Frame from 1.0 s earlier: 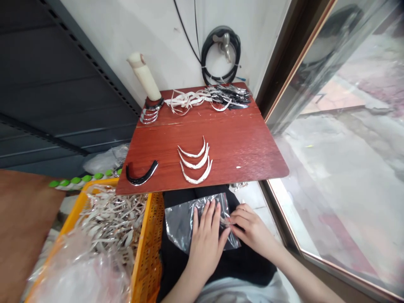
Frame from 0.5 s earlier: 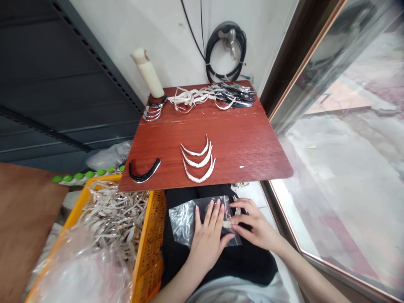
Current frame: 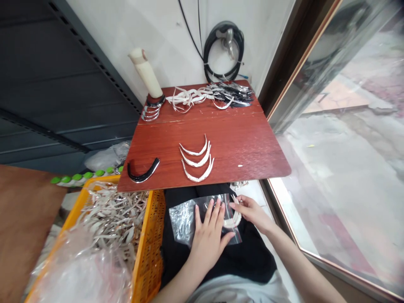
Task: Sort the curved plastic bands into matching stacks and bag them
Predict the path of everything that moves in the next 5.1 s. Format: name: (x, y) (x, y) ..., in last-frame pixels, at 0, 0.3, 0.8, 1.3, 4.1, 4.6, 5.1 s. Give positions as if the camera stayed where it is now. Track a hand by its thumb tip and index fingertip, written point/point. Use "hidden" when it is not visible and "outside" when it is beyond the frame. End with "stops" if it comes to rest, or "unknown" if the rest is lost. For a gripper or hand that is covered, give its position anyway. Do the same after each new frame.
clear plastic zip bag: (198, 221) (199, 220) (207, 220) (199, 199) outside outside hidden
bundle of white curved bands: (234, 221) (238, 212) (238, 226) (229, 221) hidden hidden hidden
left hand: (232, 232)/(226, 206) (238, 233)/(229, 205) (230, 210)/(232, 191) (237, 211)/(235, 217) outside outside (166, 215)/(169, 203)
right hand: (231, 202)/(236, 204) (232, 215)/(240, 218) (240, 218)/(247, 225) (225, 227)/(229, 236) (164, 247)/(167, 238) (159, 248)/(160, 249) (187, 207)/(185, 208)

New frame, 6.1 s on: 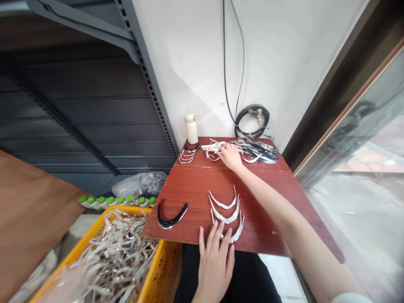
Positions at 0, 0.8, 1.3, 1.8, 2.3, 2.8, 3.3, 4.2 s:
white curved band: (227, 149) (232, 157) (228, 181) (226, 181) (223, 204) (222, 206) (223, 207) (223, 211)
left hand: (230, 246)/(234, 230) (229, 248)/(233, 233) (228, 250)/(232, 235) (229, 250)/(233, 235) (230, 251)/(233, 235) (230, 252)/(234, 236) (226, 251)/(232, 241) (227, 252)/(232, 242)
right hand: (218, 153)/(219, 151) (231, 163)/(234, 161) (232, 179)/(234, 169) (226, 182)/(227, 182) (222, 202)/(224, 205) (224, 205)/(225, 210) (227, 207)/(227, 209) (226, 214)/(229, 216)

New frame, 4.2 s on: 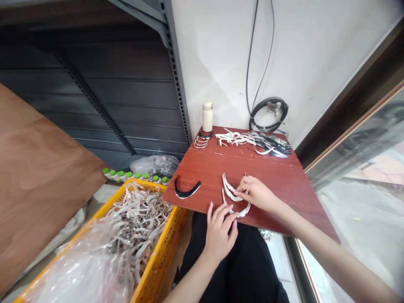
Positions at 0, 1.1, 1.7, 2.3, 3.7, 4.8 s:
stack of white curved bands: (234, 197) (233, 203) (233, 203) (234, 204) (235, 202) (237, 211)
left hand: (233, 221)/(239, 215) (236, 224)/(241, 212) (237, 224)/(243, 214) (238, 224)/(243, 214) (238, 216)/(242, 212) (102, 278)/(79, 285)
right hand: (236, 193)/(237, 195) (240, 203)/(240, 208) (242, 203)/(241, 205) (239, 199)/(238, 203) (240, 197)/(239, 203) unknown

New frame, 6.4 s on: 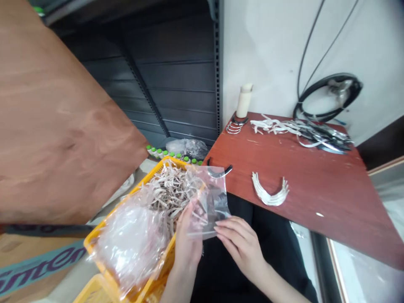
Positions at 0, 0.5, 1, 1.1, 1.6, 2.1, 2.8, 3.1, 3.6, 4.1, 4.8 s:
stack of white curved bands: (271, 199) (271, 199) (271, 199) (271, 199) (271, 199) (271, 199) (270, 195) (271, 196) (270, 197) (270, 195) (272, 207)
clear plastic zip bag: (208, 202) (215, 223) (223, 221) (226, 220) (231, 224) (227, 221) (229, 220) stops
left hand: (193, 204)/(196, 200) (221, 247)/(206, 243) (225, 245)/(228, 228) (230, 244)/(233, 227) (241, 233)/(242, 240) (239, 224)/(239, 228) (242, 226)/(243, 232) (242, 227)/(243, 232) (243, 227)/(243, 232) (235, 224)/(234, 223) (240, 229)/(235, 214)
right hand: (220, 237)/(213, 230) (218, 258)/(227, 266) (217, 253)/(236, 257) (223, 251)/(243, 256) (237, 249)/(256, 255) (278, 210)/(278, 205) (278, 204)/(278, 204) (281, 203)/(280, 198) (276, 207)/(277, 200) (273, 201)/(272, 198) (273, 215)/(270, 210)

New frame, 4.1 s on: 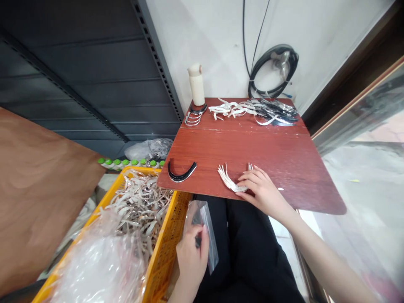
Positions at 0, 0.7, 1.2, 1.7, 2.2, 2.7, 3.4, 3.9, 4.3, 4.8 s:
stack of white curved bands: (235, 187) (238, 199) (233, 248) (233, 256) (231, 267) (231, 257) (212, 241) (217, 239) (214, 247) (197, 252)
clear plastic zip bag: (201, 229) (203, 223) (200, 220) (196, 221) (203, 217) (205, 221) (197, 228) (198, 228) (198, 237) (199, 245)
left hand: (204, 231)/(204, 229) (213, 230)/(206, 216) (210, 234)/(205, 210) (208, 242)/(210, 210) (211, 234)/(218, 219) (207, 247)/(222, 219) (205, 248)/(213, 220) (205, 249)/(213, 222) (210, 264)/(218, 230) (215, 267)/(220, 231)
right hand: (239, 192)/(238, 189) (240, 207)/(238, 202) (236, 253)/(234, 248) (242, 262)/(232, 254) (243, 275)/(239, 271) (233, 259)/(235, 257) (212, 248)/(210, 241) (221, 235)/(222, 240) (215, 247)/(215, 249) (218, 251)/(222, 261)

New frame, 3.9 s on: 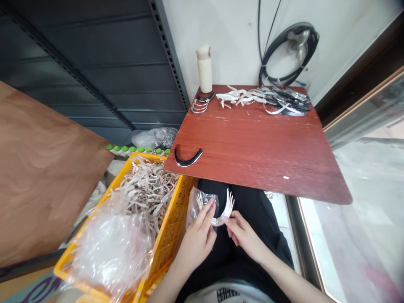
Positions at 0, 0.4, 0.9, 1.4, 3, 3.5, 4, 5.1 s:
stack of white curved bands: (220, 220) (217, 226) (201, 229) (192, 240) outside hidden hidden hidden
clear plastic zip bag: (203, 210) (203, 216) (203, 223) (199, 229) outside outside outside hidden
left hand: (208, 228)/(217, 204) (213, 241)/(222, 211) (217, 244)/(223, 212) (216, 241)/(220, 208) outside outside outside (227, 181)/(230, 168)
right hand: (224, 216)/(225, 221) (218, 226)/(218, 228) (221, 230)/(224, 239) (225, 224)/(223, 221) unknown

